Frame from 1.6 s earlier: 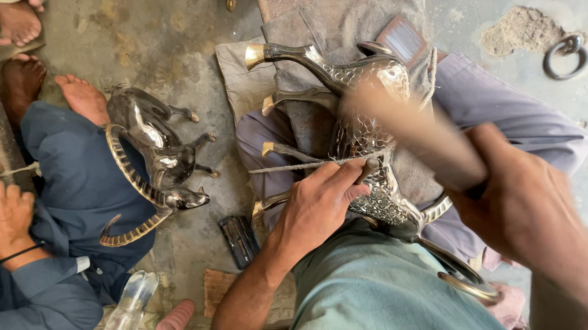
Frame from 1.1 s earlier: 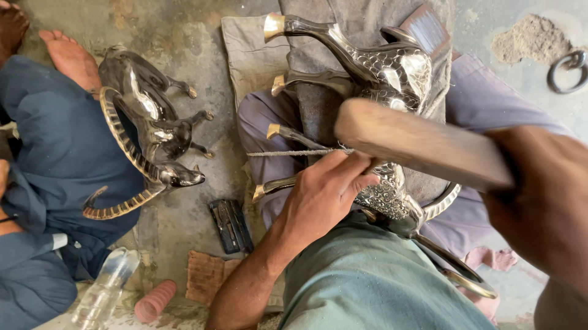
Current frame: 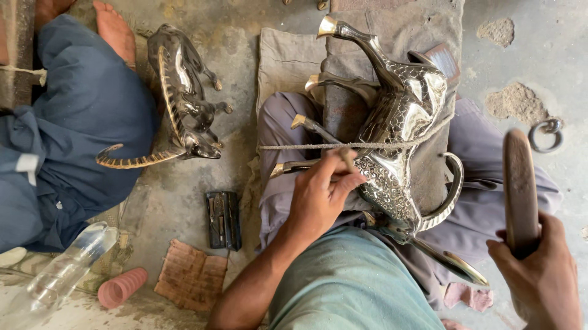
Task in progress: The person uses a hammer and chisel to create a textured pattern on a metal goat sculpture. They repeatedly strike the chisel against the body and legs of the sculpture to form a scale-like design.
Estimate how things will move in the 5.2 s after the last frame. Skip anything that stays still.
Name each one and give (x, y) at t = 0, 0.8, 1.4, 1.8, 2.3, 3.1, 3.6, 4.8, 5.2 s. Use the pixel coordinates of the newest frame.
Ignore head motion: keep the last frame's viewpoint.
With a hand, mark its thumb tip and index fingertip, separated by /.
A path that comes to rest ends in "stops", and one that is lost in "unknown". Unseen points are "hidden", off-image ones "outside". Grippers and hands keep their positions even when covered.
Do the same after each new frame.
flat wooden mallet: (520, 192) (511, 146) (550, 116) (540, 125) (473, 167) (503, 185) (549, 222) (441, 162) (295, 130)
small metal chisel: (349, 162) (407, 153) (410, 151) (413, 151) (412, 154) (419, 177) (428, 190) (285, 164) hidden
left hand: (364, 175)/(357, 153) (405, 174)/(407, 148) (406, 172)/(408, 145) (404, 172)/(410, 145) (406, 171)/(413, 148) (396, 179)/(422, 165) (391, 181)/(424, 179) (305, 166)/(295, 162) (312, 176)/(308, 170)
right hand: (490, 241)/(529, 218) (515, 190)/(528, 144) (522, 176)/(514, 140) (524, 181)/(513, 143) (524, 192)/(520, 157) (505, 203)/(517, 184) (494, 215)/(515, 200) (434, 199)/(437, 156) (355, 107)/(314, 70)

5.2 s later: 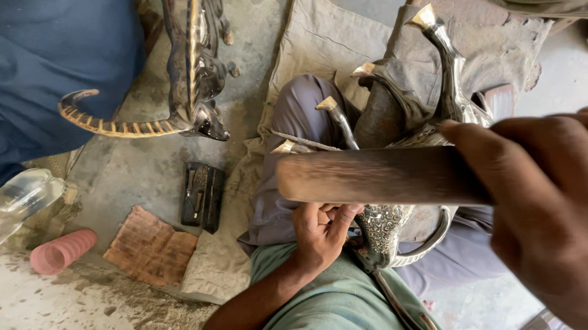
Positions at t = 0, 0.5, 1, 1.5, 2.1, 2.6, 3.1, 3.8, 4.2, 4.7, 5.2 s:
flat wooden mallet: (390, 176) (328, 181) (340, 183) (335, 199) (342, 206) (374, 186) (354, 204) (343, 189) (381, 170) (320, 161) (313, 165)
left hand: (355, 204)/(349, 195) (354, 206)/(347, 196) (355, 208)/(345, 201) (354, 217)/(347, 201) (354, 206)/(345, 197) (361, 212)/(345, 206) (354, 211)/(348, 208) (342, 214)/(341, 202) (355, 198)/(347, 191) (351, 201)/(345, 191) (352, 207)/(346, 202)
right hand: (490, 180)/(458, 116) (388, 160)/(382, 136) (420, 179)/(426, 159) (410, 186)/(394, 149) (424, 195)/(413, 152) (431, 190)/(420, 153) (419, 186)/(411, 150) (428, 155)/(445, 141) (461, 165)/(449, 128) (356, 130)/(367, 115) (360, 156)/(362, 125)

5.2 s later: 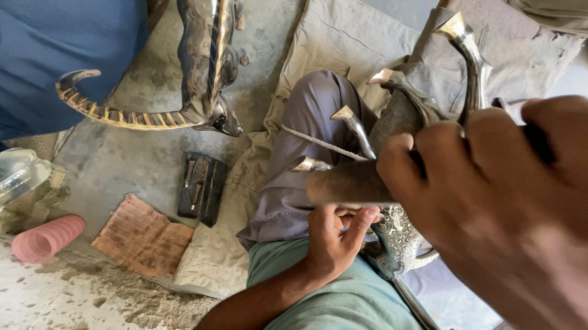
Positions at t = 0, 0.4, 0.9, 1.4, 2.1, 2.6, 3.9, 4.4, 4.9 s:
flat wooden mallet: (354, 182) (425, 180) (411, 161) (406, 164) (428, 181) (416, 182) (409, 169) (456, 194) (430, 174)
left hand: (368, 217)/(361, 210) (377, 207)/(368, 196) (383, 204)/(370, 193) (386, 206)/(372, 198) (386, 208)/(375, 196) (385, 209)/(375, 198) (385, 204)/(374, 197) (388, 209)/(378, 195) (395, 204)/(385, 192)
right hand: (409, 179)/(413, 145) (511, 178)/(492, 141) (500, 164)/(470, 113) (511, 176)/(486, 128) (498, 188)/(488, 155) (497, 195)/(490, 166) (496, 177)/(481, 146) (521, 199)/(511, 169) (513, 184)/(502, 134)

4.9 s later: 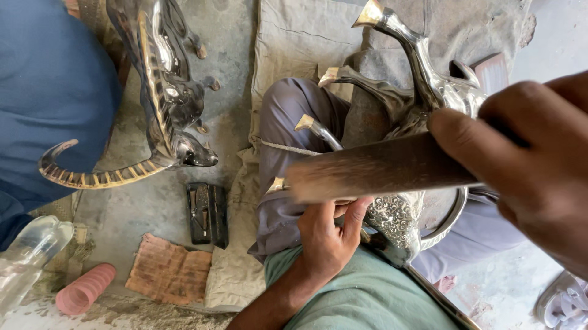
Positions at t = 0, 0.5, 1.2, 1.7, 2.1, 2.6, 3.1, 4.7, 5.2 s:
flat wooden mallet: (381, 168) (379, 171) (404, 175) (392, 202) (398, 192) (409, 190) (484, 159) (538, 255) (524, 247)
left hand: (366, 200)/(355, 190) (366, 202)/(353, 200) (365, 203)/(352, 198) (366, 203)/(358, 190) (357, 208)/(359, 201) (361, 203)/(358, 192) (392, 194)/(384, 173) unknown
right hand: (464, 161)/(437, 115) (464, 172)/(454, 137) (474, 180)/(458, 142) (476, 188)/(461, 138) (471, 188)/(464, 146) (505, 203)/(490, 165) (551, 195)/(540, 142) (498, 252)/(491, 253) (485, 253)/(482, 255)

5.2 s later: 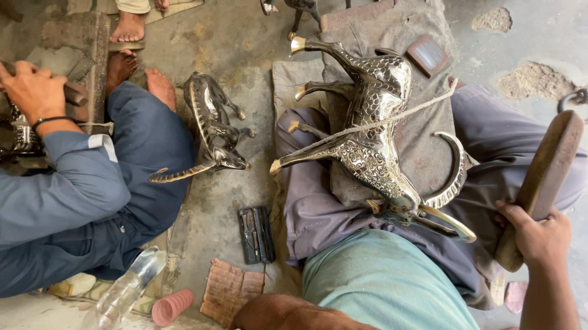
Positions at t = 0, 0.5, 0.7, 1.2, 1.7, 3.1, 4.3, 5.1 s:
flat wooden mallet: (542, 183) (541, 182) (537, 179) (502, 94) (364, 109) (372, 133) (372, 147) (398, 126)
small metal chisel: hidden hidden (319, 178) (333, 159) (330, 163) hidden hidden (311, 164)
right hand: (501, 201)/(506, 208) (501, 201)/(505, 208) (500, 200)/(507, 208) (515, 133)/(525, 96) (419, 119)/(392, 73) (423, 99)/(395, 84) (436, 119)/(401, 103) (434, 113)/(432, 100)

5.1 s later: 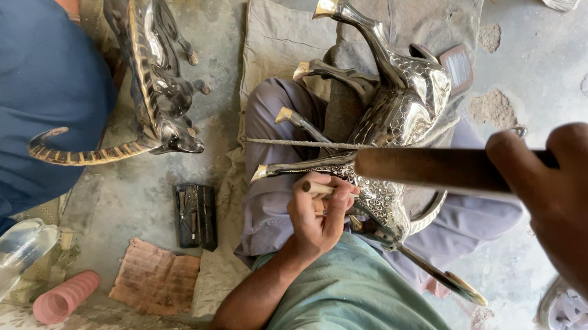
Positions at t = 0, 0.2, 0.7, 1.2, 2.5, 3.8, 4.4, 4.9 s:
flat wooden mallet: (441, 171) (448, 149) (401, 179) (412, 200) (418, 208) (431, 178) (445, 135) (328, 178)
small metal chisel: (321, 189) (336, 193) hidden hidden hidden (300, 183) (335, 188) hidden
left hand: (343, 189)/(333, 183) (357, 194)/(348, 185) (358, 201)/(349, 183) (361, 207)/(354, 188) (357, 207)/(352, 196) (324, 189)/(314, 182) (355, 195)/(347, 183) (351, 196)/(341, 186)
right hand: (497, 176)/(497, 158) (513, 152)/(496, 133) (474, 174)/(450, 146) (474, 175)/(454, 150) (485, 195)/(480, 175) (493, 175)/(489, 146) (493, 132)/(504, 135) (428, 164)/(411, 145)

